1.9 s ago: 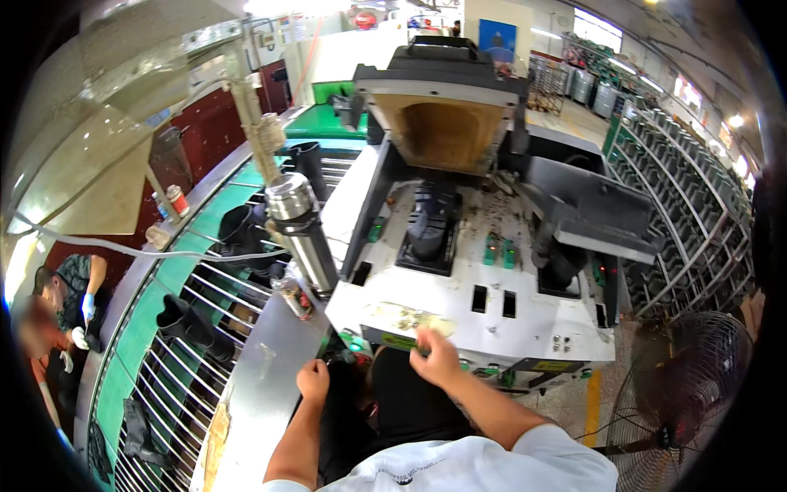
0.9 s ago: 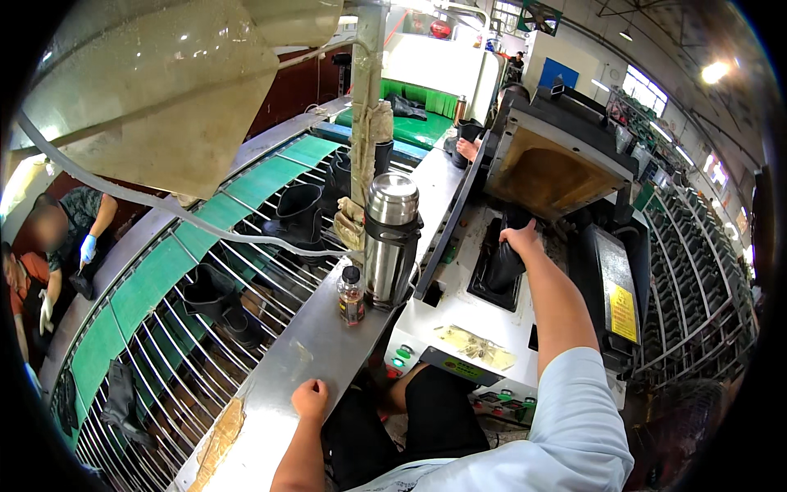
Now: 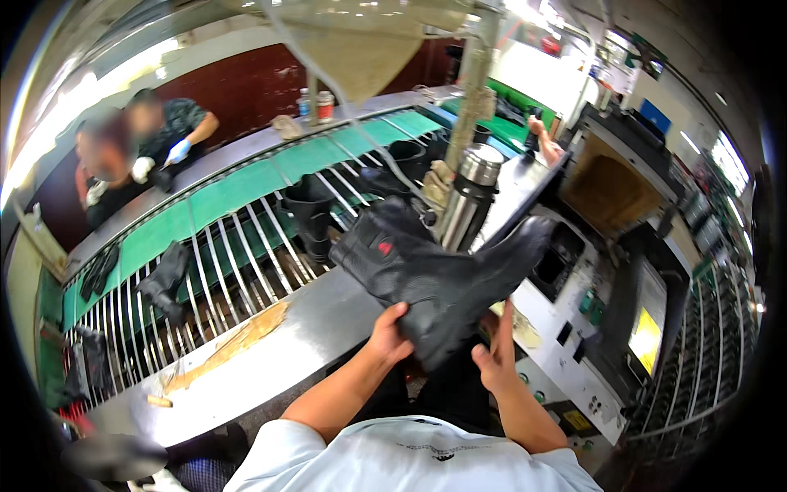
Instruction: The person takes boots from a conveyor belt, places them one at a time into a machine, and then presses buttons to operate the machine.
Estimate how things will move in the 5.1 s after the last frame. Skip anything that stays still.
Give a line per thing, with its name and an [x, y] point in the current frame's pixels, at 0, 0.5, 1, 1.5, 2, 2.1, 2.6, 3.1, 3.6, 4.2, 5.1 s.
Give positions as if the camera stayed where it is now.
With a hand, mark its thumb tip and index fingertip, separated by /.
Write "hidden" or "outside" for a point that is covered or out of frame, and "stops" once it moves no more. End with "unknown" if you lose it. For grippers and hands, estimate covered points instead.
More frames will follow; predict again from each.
black leather boot: [430, 280] [203, 280] [238, 246] [247, 246] stops
black leather boot: [166, 283] [166, 283] [166, 283] [166, 277] [173, 299] [182, 310] [348, 426] [357, 388] [363, 386] [358, 407] [328, 372]
left hand: [401, 308]/[429, 300] [228, 294]/[222, 287] [260, 286]/[234, 273] [184, 306]/[157, 309] [155, 302]/[142, 289] [155, 303]/[145, 284] [244, 351]/[233, 326] [368, 313]/[366, 310] [381, 321]/[376, 326] [334, 360]/[333, 357] [305, 381]/[291, 377]
right hand: [478, 346]/[506, 298] [460, 377]/[463, 369] [465, 387]/[466, 386] [474, 384]/[473, 385] [405, 362]/[406, 359] [381, 357]/[380, 350] [338, 331]/[307, 354] [386, 383]/[365, 375] [402, 385]/[400, 370] [364, 390]/[361, 383] [354, 321]/[344, 316]

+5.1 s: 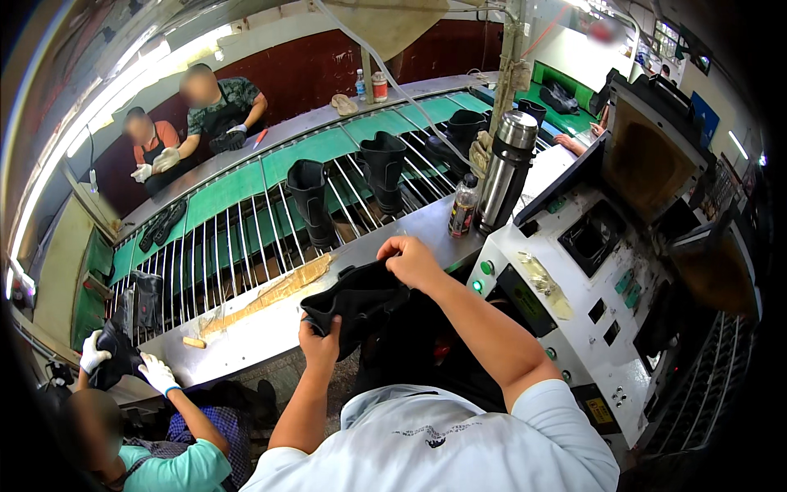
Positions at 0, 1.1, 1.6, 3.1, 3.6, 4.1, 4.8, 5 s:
black leather boot: [359, 305] [439, 275] [462, 205] [631, 225] [620, 229] [601, 240] [599, 220] [602, 220]
left hand: [337, 317]/[325, 312] [386, 257]/[379, 251] [406, 180]/[391, 170] [601, 253]/[607, 251] [598, 257]/[607, 266] [407, 269]/[406, 274] stops
right hand: [391, 262]/[383, 257] [472, 248]/[467, 243] [453, 310]/[469, 296] [644, 192]/[665, 191] [629, 197]/[652, 198] [602, 220]/[628, 222] [586, 236]/[606, 219] [585, 237]/[604, 218]

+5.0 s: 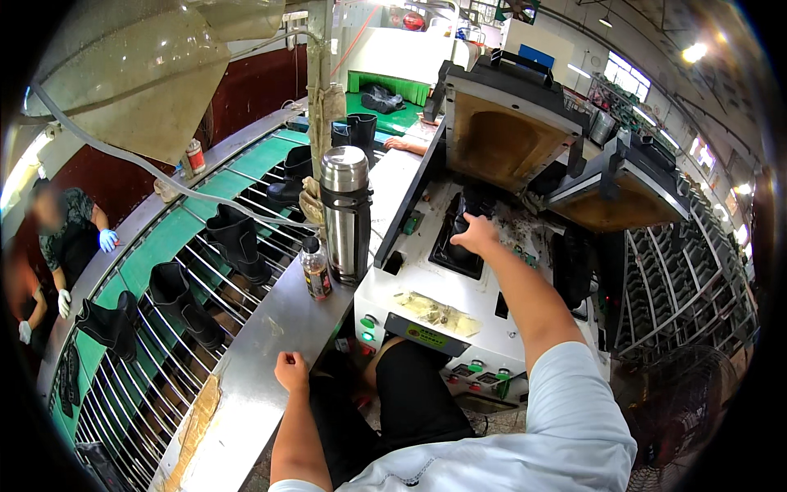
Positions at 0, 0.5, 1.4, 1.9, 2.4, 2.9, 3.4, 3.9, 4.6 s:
black leather boot: [572, 267] [572, 267] [582, 271] [607, 258] [589, 342] [247, 444] [141, 357] [161, 344] [168, 337]
left hand: [294, 353]/[294, 360] [291, 359]/[290, 355] [335, 386]/[344, 381] [329, 384]/[333, 391] [400, 423]/[406, 418] [260, 476]/[256, 428] [168, 371]/[159, 368] [188, 371]/[174, 366] [102, 325]/[100, 329]
right hand: [455, 242]/[467, 213] [505, 286]/[513, 271] [570, 276]/[589, 266] [609, 267]/[632, 252] [588, 396]/[614, 361] [362, 466]/[346, 431] [332, 436]/[329, 428] [245, 394]/[243, 387] [241, 397]/[243, 392]

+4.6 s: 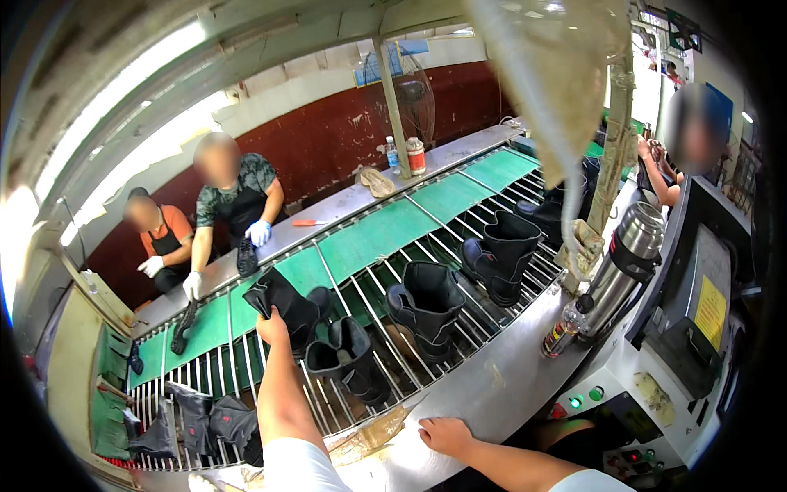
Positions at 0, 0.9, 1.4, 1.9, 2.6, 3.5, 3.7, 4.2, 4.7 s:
black leather boot: [285, 307] outside [630, 491] [625, 484] outside hidden hidden hidden hidden
left hand: [273, 305]/[268, 307] outside outside/[617, 481] [604, 482]/[610, 467] outside unknown
right hand: [423, 431]/[426, 426] [632, 475]/[626, 470] [660, 475]/[657, 465] [659, 469]/[662, 453] [649, 472]/[655, 456] unknown

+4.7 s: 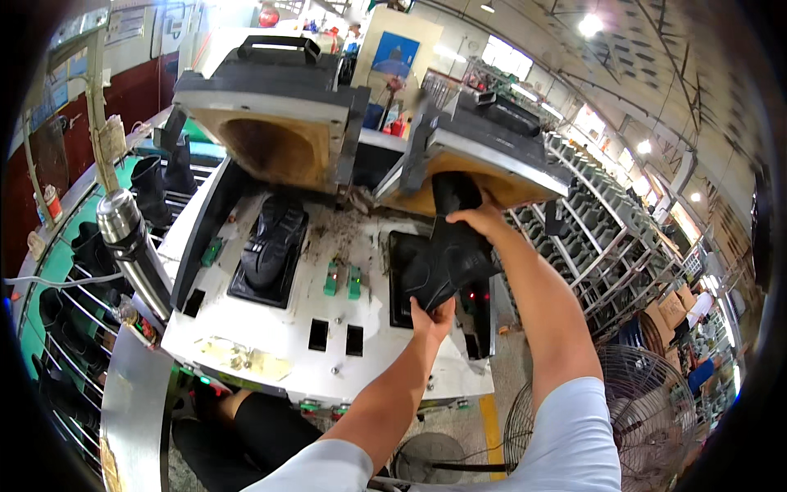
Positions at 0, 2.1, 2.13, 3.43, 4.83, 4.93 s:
black leather boot: [450, 252] [417, 263] [417, 263] [423, 280] [423, 280] hidden
left hand: [411, 295]/[436, 285] [425, 347]/[415, 355] [424, 347]/[415, 355] [417, 364]/[404, 369] [230, 407]/[236, 410] [223, 407]/[229, 410]
right hand: [452, 214]/[481, 179] [409, 277]/[425, 261] [409, 277]/[425, 261] [381, 366]/[386, 362] [262, 382]/[265, 350] [241, 293]/[261, 252]

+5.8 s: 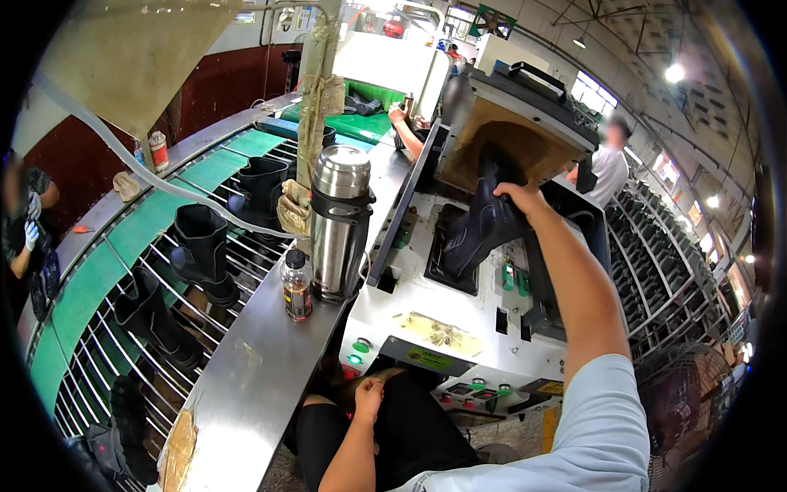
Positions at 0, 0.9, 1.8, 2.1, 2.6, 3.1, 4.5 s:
black leather boot: [488, 219] [218, 454] [133, 397] [112, 373] [112, 371] [112, 371] hidden
black leather boot: [123, 433] [123, 433] [123, 433] [123, 433] [123, 433] [120, 438] [372, 367]
left hand: [382, 381]/[384, 383] outside/[226, 457] [176, 409]/[155, 417] [142, 383]/[128, 388] [142, 424]/[129, 424] [114, 440]/[124, 430] [250, 400]/[260, 356]
right hand: [500, 190]/[520, 173] [378, 460]/[370, 442] [390, 434]/[391, 432] [405, 431]/[405, 430] [390, 427]/[390, 425] [389, 426]/[391, 424] [436, 368]/[401, 342]

